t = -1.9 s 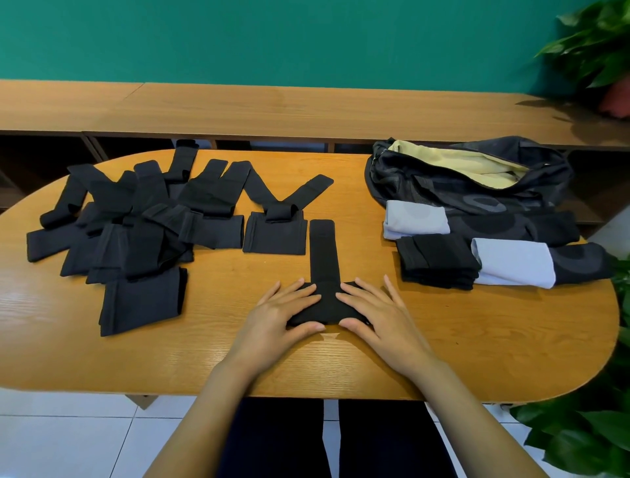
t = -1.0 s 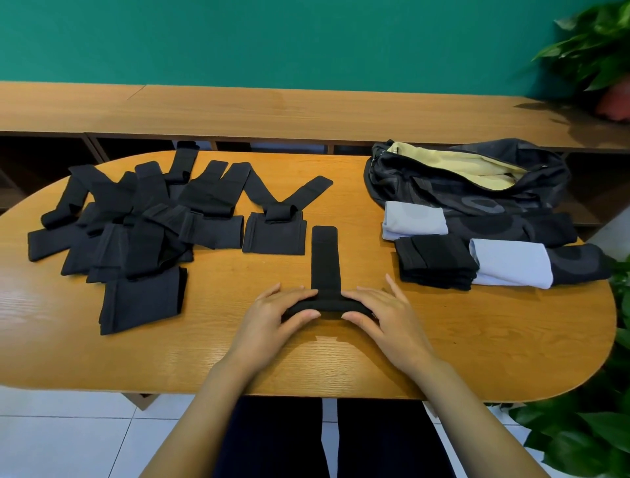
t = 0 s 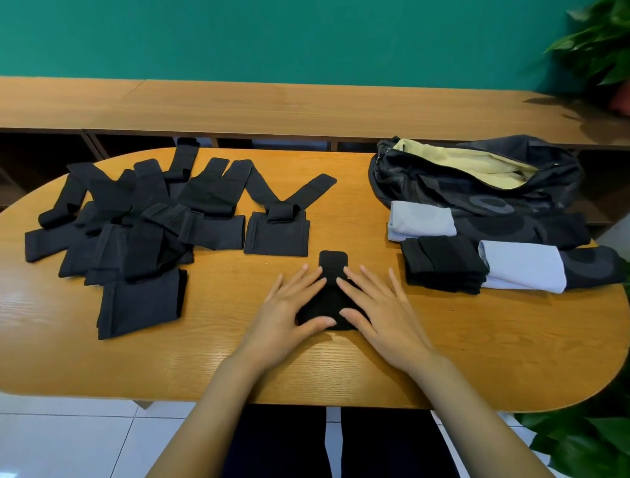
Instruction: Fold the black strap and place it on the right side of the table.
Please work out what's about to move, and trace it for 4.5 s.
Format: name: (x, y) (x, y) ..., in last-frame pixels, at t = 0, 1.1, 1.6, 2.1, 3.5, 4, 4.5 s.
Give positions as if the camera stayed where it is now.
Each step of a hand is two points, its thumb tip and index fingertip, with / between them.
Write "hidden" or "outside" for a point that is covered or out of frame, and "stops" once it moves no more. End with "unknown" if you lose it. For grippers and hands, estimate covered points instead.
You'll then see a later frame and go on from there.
black strap: (333, 301) (335, 301) (337, 279) (328, 280) (432, 254) (450, 253) (450, 253)
left hand: (335, 318)/(326, 272) (326, 315)/(324, 291) (314, 286)/(299, 251) (325, 300)/(320, 266) (427, 250)/(413, 242) (317, 251)/(323, 240) (286, 255)/(283, 240)
right hand: (342, 307)/(335, 275) (356, 310)/(345, 281) (348, 269)/(351, 262) (336, 288)/(329, 270) (443, 273)/(442, 246) (374, 267)/(373, 248) (295, 273)/(296, 243)

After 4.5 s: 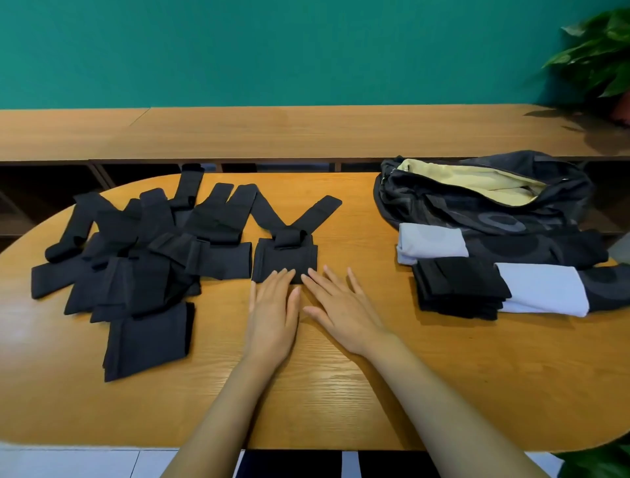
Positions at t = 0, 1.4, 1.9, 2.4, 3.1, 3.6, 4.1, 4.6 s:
black strap: (286, 256) (345, 308) (346, 318) (347, 315) (348, 319) (345, 329) stops
left hand: (295, 285)/(291, 268) (331, 332)/(325, 311) (325, 331)/(322, 312) (324, 301)/(317, 278) (341, 332)/(346, 302) (354, 361)/(346, 311) (349, 355)/(344, 323) (335, 338)/(331, 312)
right hand: (305, 304)/(304, 271) (368, 325)/(364, 313) (378, 323)/(370, 311) (364, 302)/(366, 288) (357, 346)/(352, 304) (356, 350)/(345, 314) (359, 351)/(347, 323) (361, 337)/(356, 316)

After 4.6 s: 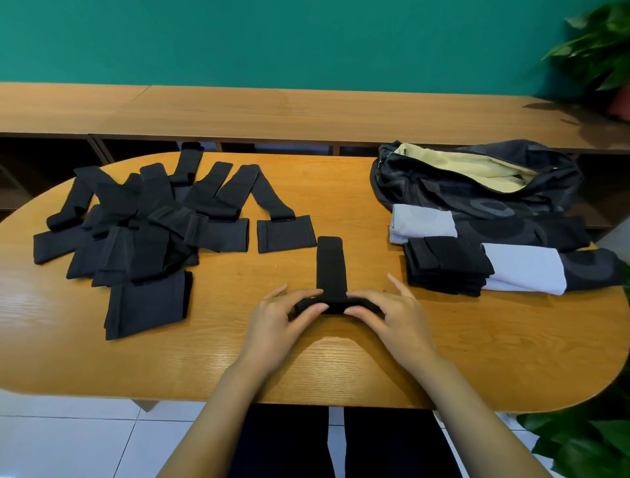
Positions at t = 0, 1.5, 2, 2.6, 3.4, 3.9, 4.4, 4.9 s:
black strap: (335, 301) (332, 310) (331, 311) (333, 304) (333, 286) (332, 286) (345, 286) (395, 231)
left hand: (325, 302)/(323, 282) (333, 328)/(329, 289) (332, 335)/(327, 293) (329, 321)/(325, 296) (316, 286)/(296, 243) (325, 306)/(325, 272) (343, 299)/(336, 283) (379, 241)/(380, 217)
right hand: (350, 302)/(347, 287) (334, 326)/(330, 289) (339, 334)/(331, 294) (350, 309)/(340, 291) (348, 277)/(358, 245) (341, 305)/(333, 277) (357, 314)/(354, 287) (429, 244)/(417, 224)

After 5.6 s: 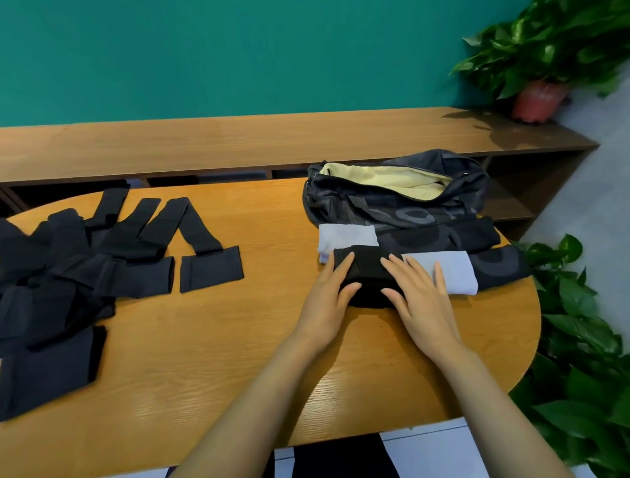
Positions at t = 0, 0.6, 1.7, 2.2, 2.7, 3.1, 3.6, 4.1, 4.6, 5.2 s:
black strap: (211, 268) (211, 268) (216, 271) (248, 303) (253, 343) (263, 348) (267, 359) (268, 358) (266, 357) (262, 349)
black strap: (137, 277) (137, 277) (137, 277) (127, 281) (123, 292) (132, 284) stops
left hand: (358, 281)/(351, 249) (325, 283)/(328, 272) (206, 301)/(214, 292) (231, 329)/(236, 305) (213, 296)/(225, 290) (218, 262)/(208, 246) (229, 270)/(222, 244) (259, 392)/(259, 338) (255, 387)/(260, 343) (235, 378)/(247, 344)
right hand: (385, 286)/(383, 257) (376, 275)/(374, 258) (227, 310)/(234, 276) (259, 328)/(261, 316) (251, 312)/(255, 288) (233, 303)/(241, 279) (252, 315)/(254, 282) (272, 383)/(271, 343) (267, 394)/(267, 345) (276, 375)/(274, 348)

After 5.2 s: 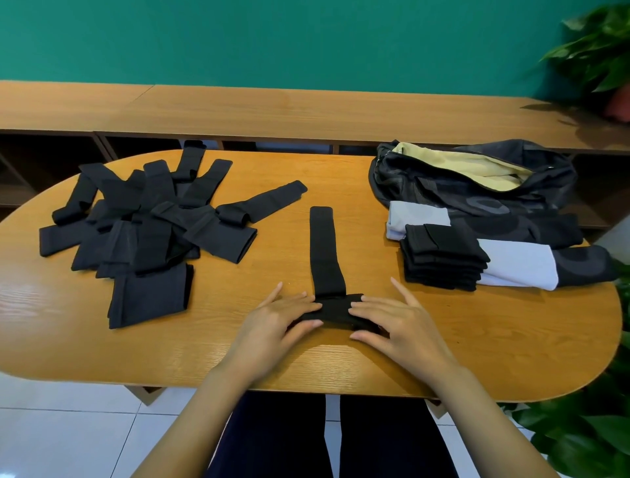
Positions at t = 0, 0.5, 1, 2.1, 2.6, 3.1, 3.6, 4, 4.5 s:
black strap: (335, 306) (331, 297) (327, 305) (332, 312) (332, 305) (331, 303) (328, 295) stops
left hand: (321, 323)/(323, 299) (308, 297)/(302, 260) (303, 297)/(296, 264) (330, 339)/(325, 286) (327, 325)/(330, 300) (320, 304)/(324, 284) (308, 283)/(302, 260) (314, 278)/(303, 256) (326, 327)/(324, 274)
right hand: (351, 329)/(346, 308) (353, 300)/(353, 264) (342, 292)/(345, 264) (334, 343)/(330, 292) (341, 326)/(332, 297) (351, 304)/(346, 294) (342, 283)/(345, 273) (341, 283)/(346, 260) (333, 311)/(329, 276)

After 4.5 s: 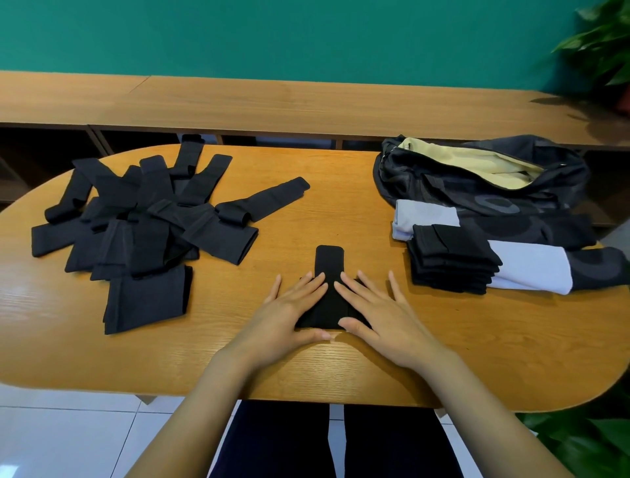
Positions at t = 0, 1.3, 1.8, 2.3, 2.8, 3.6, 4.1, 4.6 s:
black strap: (331, 301) (333, 284) (322, 275) (376, 260) (381, 262) stops
black strap: (222, 235) (222, 235) (222, 235) (222, 235) (222, 235) (264, 224) (328, 217) (331, 222)
black strap: (146, 299) (146, 299) (146, 299) (146, 299) (146, 299) (215, 287) (283, 275) (280, 273)
pile of black straps: (130, 218) (130, 218) (130, 218) (130, 218) (130, 218) (175, 208) (248, 202) (242, 208)
left hand: (331, 333)/(329, 277) (318, 276)/(316, 256) (311, 286)/(311, 271) (311, 283)/(311, 262) (228, 266)/(231, 249) (215, 245)/(186, 220) (276, 233)/(250, 213) (266, 289)/(265, 267)
right hand: (339, 317)/(333, 279) (345, 269)/(345, 247) (323, 299)/(322, 277) (354, 283)/(370, 264) (251, 280)/(263, 256) (215, 267)/(224, 236) (286, 260)/(291, 227) (295, 290)/(294, 278)

